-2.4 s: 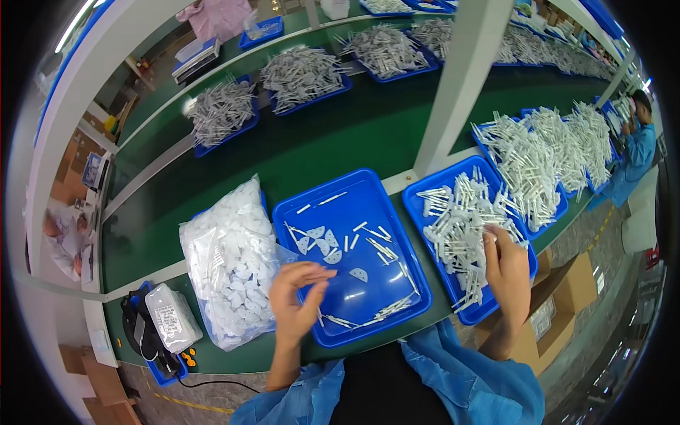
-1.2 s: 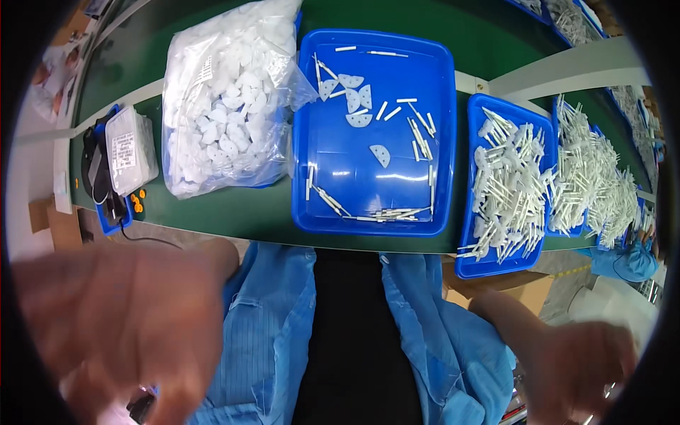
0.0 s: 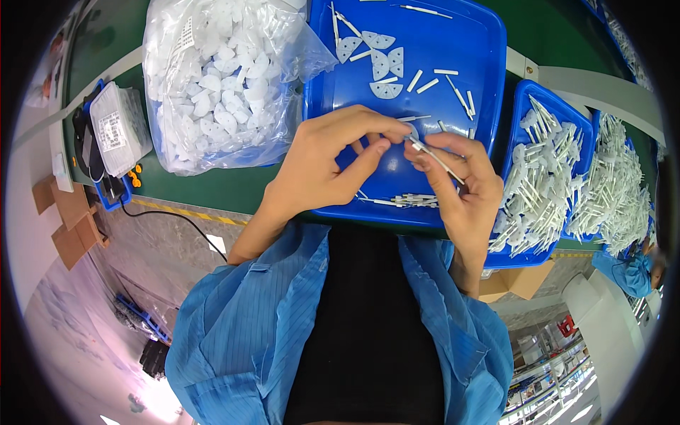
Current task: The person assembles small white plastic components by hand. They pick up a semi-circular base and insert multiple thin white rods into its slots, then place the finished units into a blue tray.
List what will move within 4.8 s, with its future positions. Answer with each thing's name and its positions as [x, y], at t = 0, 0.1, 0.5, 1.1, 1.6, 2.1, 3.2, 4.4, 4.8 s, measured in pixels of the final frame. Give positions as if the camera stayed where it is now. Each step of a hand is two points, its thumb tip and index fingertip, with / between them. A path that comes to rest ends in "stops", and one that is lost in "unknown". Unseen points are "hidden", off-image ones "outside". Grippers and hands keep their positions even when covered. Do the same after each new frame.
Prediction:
white semicircular plastic base: [410, 132] [410, 132] [413, 129] [417, 125] [383, 141] [361, 124] [365, 195] [361, 186] [368, 180]
thin white rod: [438, 161] [436, 162] [407, 145] [471, 146] [416, 154] [385, 164] [376, 205] hidden hidden
left hand: [389, 146]/[398, 128] [388, 149]/[394, 131] [381, 131]/[387, 124] [397, 125]/[408, 118] [368, 145]/[374, 115] [352, 142]/[345, 109] [361, 203]/[351, 186] [370, 202]/[357, 160] [376, 192]/[362, 157]
right hand: [423, 158]/[430, 141] [420, 160]/[424, 141] [405, 152]/[409, 138] [456, 154]/[460, 135] [387, 156]/[403, 126] [370, 161]/[378, 159] [357, 211]/[367, 197] [370, 192]/[367, 171] [371, 190]/[371, 167]

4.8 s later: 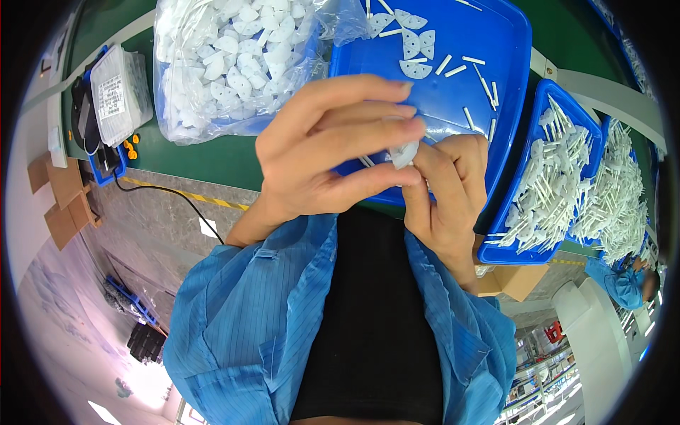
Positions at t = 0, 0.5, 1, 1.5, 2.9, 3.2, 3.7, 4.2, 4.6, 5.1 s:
white semicircular plastic base: [403, 153] [411, 182] [332, 96] [388, 97] [397, 159] [409, 144] [389, 142] [371, 88] [395, 108] [409, 101]
thin white rod: hidden hidden [330, 153] [372, 147] hidden hidden [364, 171] [350, 149] [371, 164] [390, 148]
thin white rod: hidden hidden [354, 151] [404, 128] [414, 167] [402, 169] [381, 172] [372, 144] [398, 162] [411, 146]
left hand: [404, 169]/[398, 127] [405, 193]/[406, 191] [310, 110]/[318, 80] [363, 95]/[372, 79] [389, 172]/[399, 126] [388, 163]/[390, 147] [369, 165]/[373, 134] [341, 96]/[355, 76] [364, 116]/[371, 92] [386, 105]/[394, 88]
right hand: [396, 167]/[402, 142] [408, 178]/[399, 159] [376, 168]/[378, 158] [399, 142]/[407, 128] [388, 168]/[397, 148] [394, 158]/[397, 152] [401, 152]/[390, 131] [405, 145]/[407, 129] [412, 151]/[407, 149] [489, 98]/[494, 100]

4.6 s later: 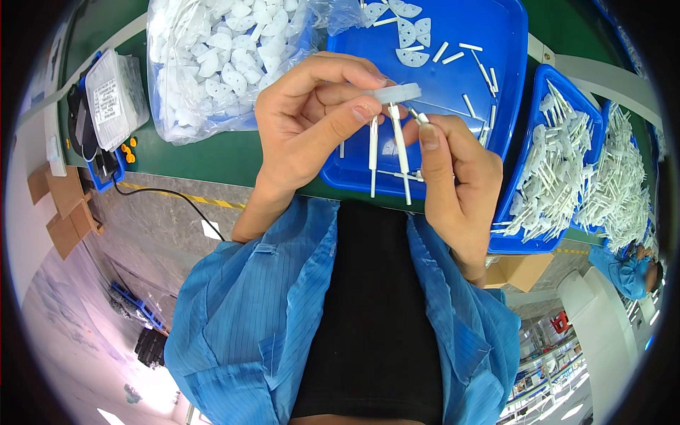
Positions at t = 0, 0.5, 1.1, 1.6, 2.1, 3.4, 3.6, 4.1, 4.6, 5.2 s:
white semicircular plastic base: [395, 93] [409, 88] [399, 74] [396, 80] [395, 94] [404, 97] [402, 95] [400, 112] [402, 140] [417, 129]
thin white rod: [373, 152] [391, 136] [373, 128] [375, 129] [359, 132] [396, 146] [404, 142] [387, 161] hidden hidden
thin white rod: [401, 149] [413, 133] [395, 126] [394, 132] [368, 135] [413, 144] [411, 145] [392, 163] hidden hidden
thin white rod: [484, 72] [485, 72] [425, 105] [418, 113] [403, 128] [427, 120] [425, 122] [422, 128] [429, 156] hidden
left hand: [363, 103]/[370, 79] [385, 92]/[393, 75] [371, 75]/[380, 63] [368, 86]/[378, 68] [360, 86]/[376, 73] [393, 114]/[389, 82] [401, 112]/[396, 80] [392, 125]/[391, 98] [411, 167]/[402, 117] [416, 152]/[417, 107]
right hand: [414, 139]/[409, 136] [489, 85]/[494, 87] [418, 129]/[433, 109] [423, 129]/[412, 132] [415, 140]/[407, 136] [418, 137]/[419, 134] [417, 132]/[419, 126] [410, 141]/[405, 134] [396, 149]/[408, 133] [413, 136]/[412, 104]

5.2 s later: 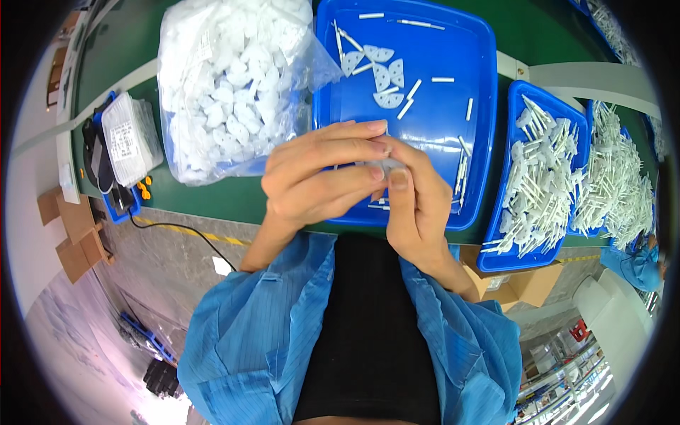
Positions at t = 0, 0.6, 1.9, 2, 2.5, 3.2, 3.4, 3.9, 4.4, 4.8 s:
white semicircular plastic base: [352, 62] [354, 64] [359, 102] [360, 102] [368, 144] [391, 173] [388, 160] [374, 160] [305, 135] [331, 108]
thin white rod: hidden hidden [378, 123] [372, 128] [380, 153] hidden hidden hidden [308, 174] [327, 151]
thin white rod: hidden hidden hidden hidden hidden hidden hidden hidden [353, 154] [399, 140]
left hand: [390, 186]/[379, 150] [352, 75]/[350, 54] [345, 117]/[341, 93] [349, 120]/[343, 97] [358, 146]/[353, 132] [387, 189]/[384, 150] [385, 189]/[375, 153] [369, 183]/[363, 183] [287, 147]/[291, 123] [309, 109]/[324, 94]
right hand: [385, 173]/[381, 146] [566, 206]/[566, 190] [374, 138]/[381, 129] [370, 143]/[375, 137] [371, 168]/[368, 169] [388, 189]/[386, 171] [390, 188]/[388, 169] [376, 161]/[367, 160] [391, 155]/[371, 139] [395, 155]/[403, 134]

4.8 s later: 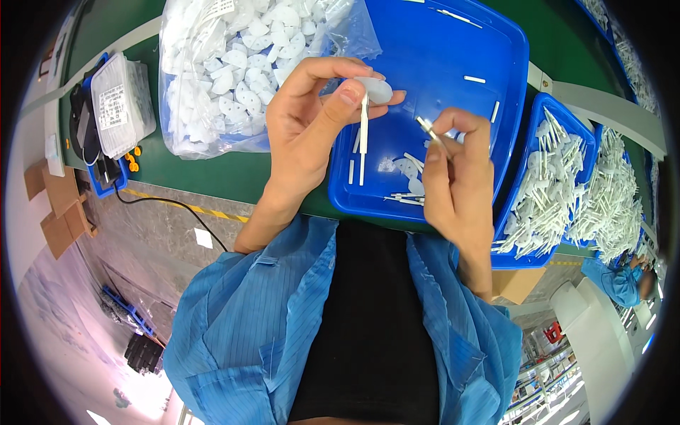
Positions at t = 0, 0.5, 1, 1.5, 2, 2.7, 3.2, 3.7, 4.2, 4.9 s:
white semicircular plastic base: [373, 89] [399, 102] [415, 116] [411, 131] [427, 155] [420, 159] [410, 162] [421, 126] [427, 110] [411, 105]
thin white rod: [363, 136] [390, 153] [406, 166] [405, 177] [415, 201] hidden hidden [398, 168] [402, 159] [391, 155]
thin white rod: [431, 133] [418, 136] [431, 156] [424, 142] [434, 166] hidden hidden [411, 172] [420, 160] [405, 153]
thin white rod: hidden hidden hidden hidden hidden hidden hidden [460, 143] [438, 137] [485, 166]
left hand: [351, 86]/[365, 71] [374, 103]/[387, 86] [390, 116]/[401, 101] [408, 151]/[405, 120] [413, 179]/[412, 145] [408, 181]/[418, 138] [405, 190]/[389, 163] [399, 133]/[402, 103] [401, 115]/[407, 96] [387, 113]/[390, 92]
right hand: [425, 148]/[437, 128] [411, 150]/[420, 132] [416, 151]/[424, 151] [420, 154]/[417, 152] [411, 172]/[425, 158] [417, 170]/[423, 147] [496, 183]/[480, 192] [457, 157]/[468, 150] [432, 156]/[443, 141] [476, 157]/[474, 154]

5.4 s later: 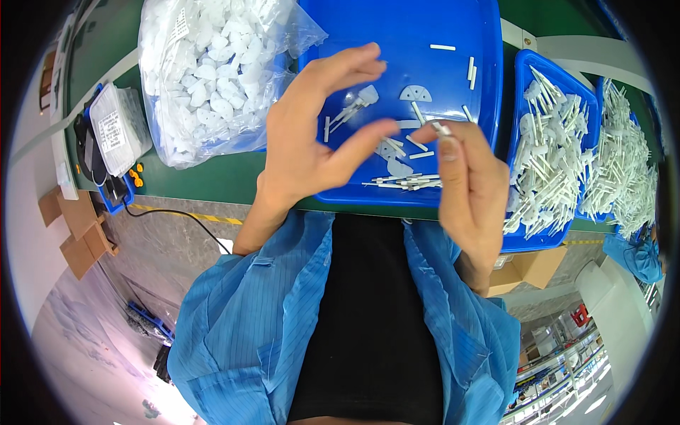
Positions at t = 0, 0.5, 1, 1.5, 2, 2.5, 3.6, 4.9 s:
white semicircular plastic base: [367, 97] [365, 97] [364, 98] [363, 99] [367, 90] [389, 108] [386, 157] [373, 138]
thin white rod: [340, 115] hidden hidden hidden [353, 154] [371, 162] hidden hidden
thin white rod: [343, 120] hidden hidden hidden [383, 150] [387, 163] hidden hidden
thin white rod: [442, 131] [393, 158] [446, 143] [433, 141] [396, 124] [408, 132] [412, 167] hidden
left hand: [398, 120]/[382, 79] [363, 127]/[360, 123] [375, 134]/[395, 113] [360, 120]/[358, 97] [327, 99]/[347, 80] [357, 119]/[359, 93] [393, 180]/[383, 128] [372, 162]/[379, 154]
right hand: [433, 142]/[425, 132] [392, 168]/[392, 158] [439, 151]/[436, 142] [427, 149]/[423, 140] [380, 136]/[396, 127] [393, 144]/[404, 141] [382, 166]/[391, 149] [389, 134]/[379, 119]

